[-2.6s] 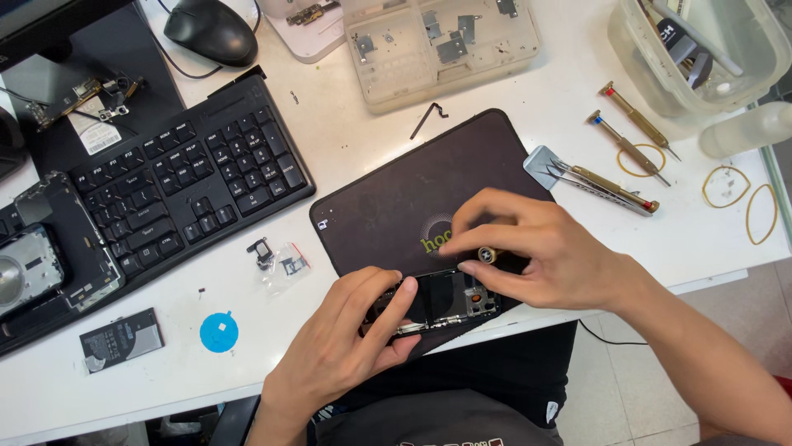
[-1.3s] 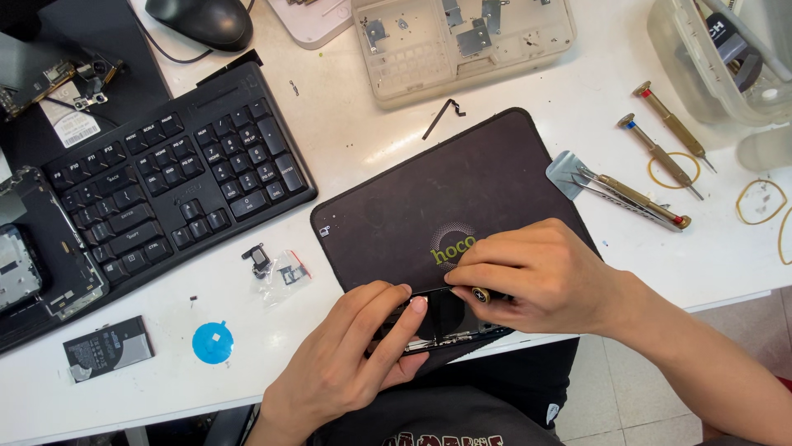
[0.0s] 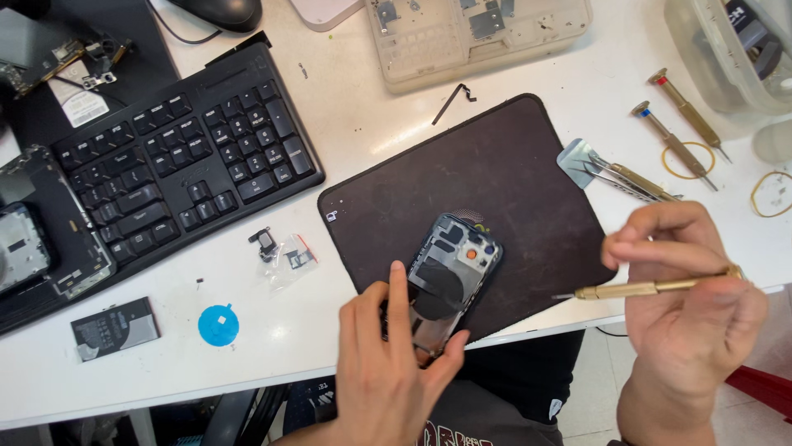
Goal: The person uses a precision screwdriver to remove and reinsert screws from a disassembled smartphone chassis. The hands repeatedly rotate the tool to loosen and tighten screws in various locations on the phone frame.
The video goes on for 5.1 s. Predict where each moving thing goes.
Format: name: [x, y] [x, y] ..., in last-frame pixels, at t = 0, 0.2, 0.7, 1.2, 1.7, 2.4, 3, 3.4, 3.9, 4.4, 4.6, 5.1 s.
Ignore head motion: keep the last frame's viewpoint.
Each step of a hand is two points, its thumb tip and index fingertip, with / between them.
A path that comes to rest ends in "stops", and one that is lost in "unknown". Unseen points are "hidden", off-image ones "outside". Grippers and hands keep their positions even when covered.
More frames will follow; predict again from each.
open smartphone chassis: [442, 289] [447, 287] [449, 288] [438, 304] stops
brass precision screwdriver with black cap: [646, 287] [598, 289] [577, 287] [511, 266] [513, 276] [501, 268] [505, 264] [505, 259] [518, 283] [514, 290] stops
left hand: [455, 340]/[394, 270] [471, 348]/[392, 262] [480, 372]/[402, 267] [411, 355]/[421, 271] [406, 345]/[420, 291] [407, 347]/[424, 282] [409, 348]/[417, 272] [410, 348]/[420, 265] [449, 288]/[437, 266] [457, 280]/[441, 269] [458, 279]/[442, 270] [463, 279]/[442, 272]
right hand: [725, 278]/[618, 248] [673, 274]/[594, 260] [553, 285]/[534, 267] [484, 274]/[457, 260] [489, 282]/[464, 272] [483, 275]/[456, 265] [494, 269]/[463, 265] [485, 269]/[465, 257] [485, 279]/[473, 263] [480, 279]/[473, 265] stops

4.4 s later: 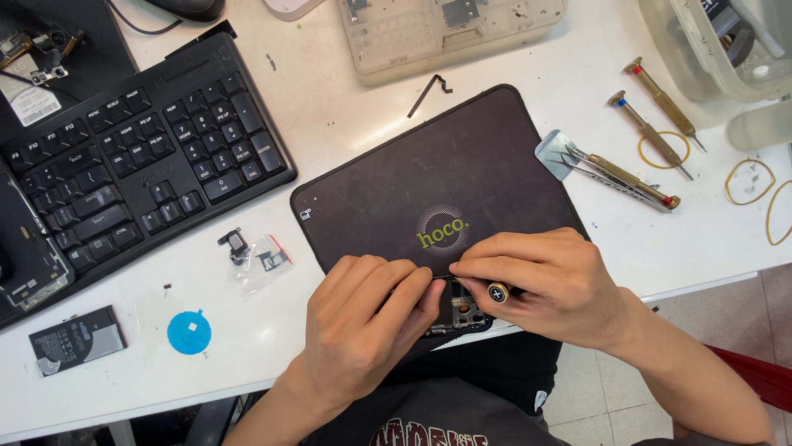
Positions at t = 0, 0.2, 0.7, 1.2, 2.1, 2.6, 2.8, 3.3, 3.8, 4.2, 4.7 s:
open smartphone chassis: [421, 310] [421, 310] [420, 309] [419, 306] [418, 310] [418, 313] [418, 317] [426, 313] [450, 330] [459, 325] [460, 317]
brass precision screwdriver with black cap: [500, 292] [501, 293] [498, 294] [494, 295] [498, 293] [496, 293] [497, 299] [673, 282] [543, 291] [506, 296] [500, 287]
left hand: [441, 284]/[425, 273] [443, 282]/[426, 274] [448, 282]/[426, 276] [442, 278]/[424, 277] [424, 292]/[412, 277] [423, 291]/[409, 280] [424, 292]/[408, 285] [403, 283]/[403, 270] [419, 305]/[423, 267] stops
right hand: [465, 280]/[459, 267] [465, 282]/[458, 268] [462, 284]/[458, 273] [460, 285]/[455, 271] [463, 284]/[453, 271] [461, 284]/[451, 271] [460, 288]/[453, 275] [696, 270]/[612, 245] [543, 296]/[578, 259] [497, 306]/[528, 299] [493, 298]/[521, 292]

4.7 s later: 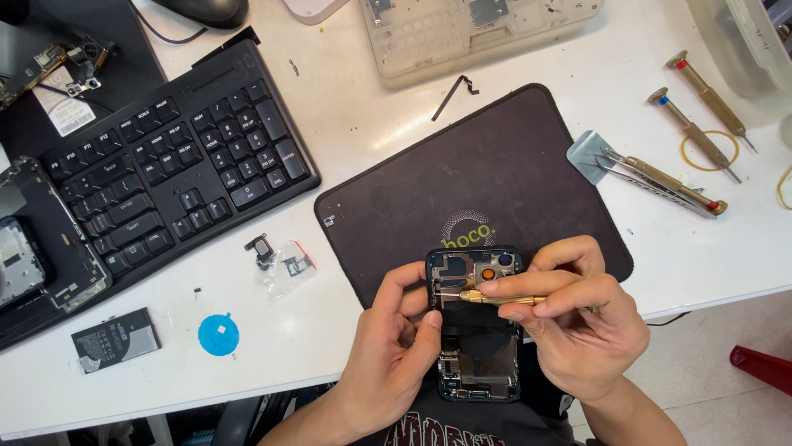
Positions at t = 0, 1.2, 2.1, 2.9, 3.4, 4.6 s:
open smartphone chassis: [476, 326] [461, 333] [457, 332] [453, 333] stops
brass precision screwdriver with black cap: [520, 299] [499, 310] [496, 303] [490, 304] [491, 304] [484, 298]
left hand: [437, 315]/[441, 268] [419, 309]/[427, 264] [418, 303]/[429, 264] [412, 301]/[427, 257] stops
right hand: [512, 309]/[542, 305] [509, 322]/[515, 297] [503, 319]/[509, 297] [491, 315]/[500, 297] [489, 318]/[506, 297] [504, 302]/[512, 301]

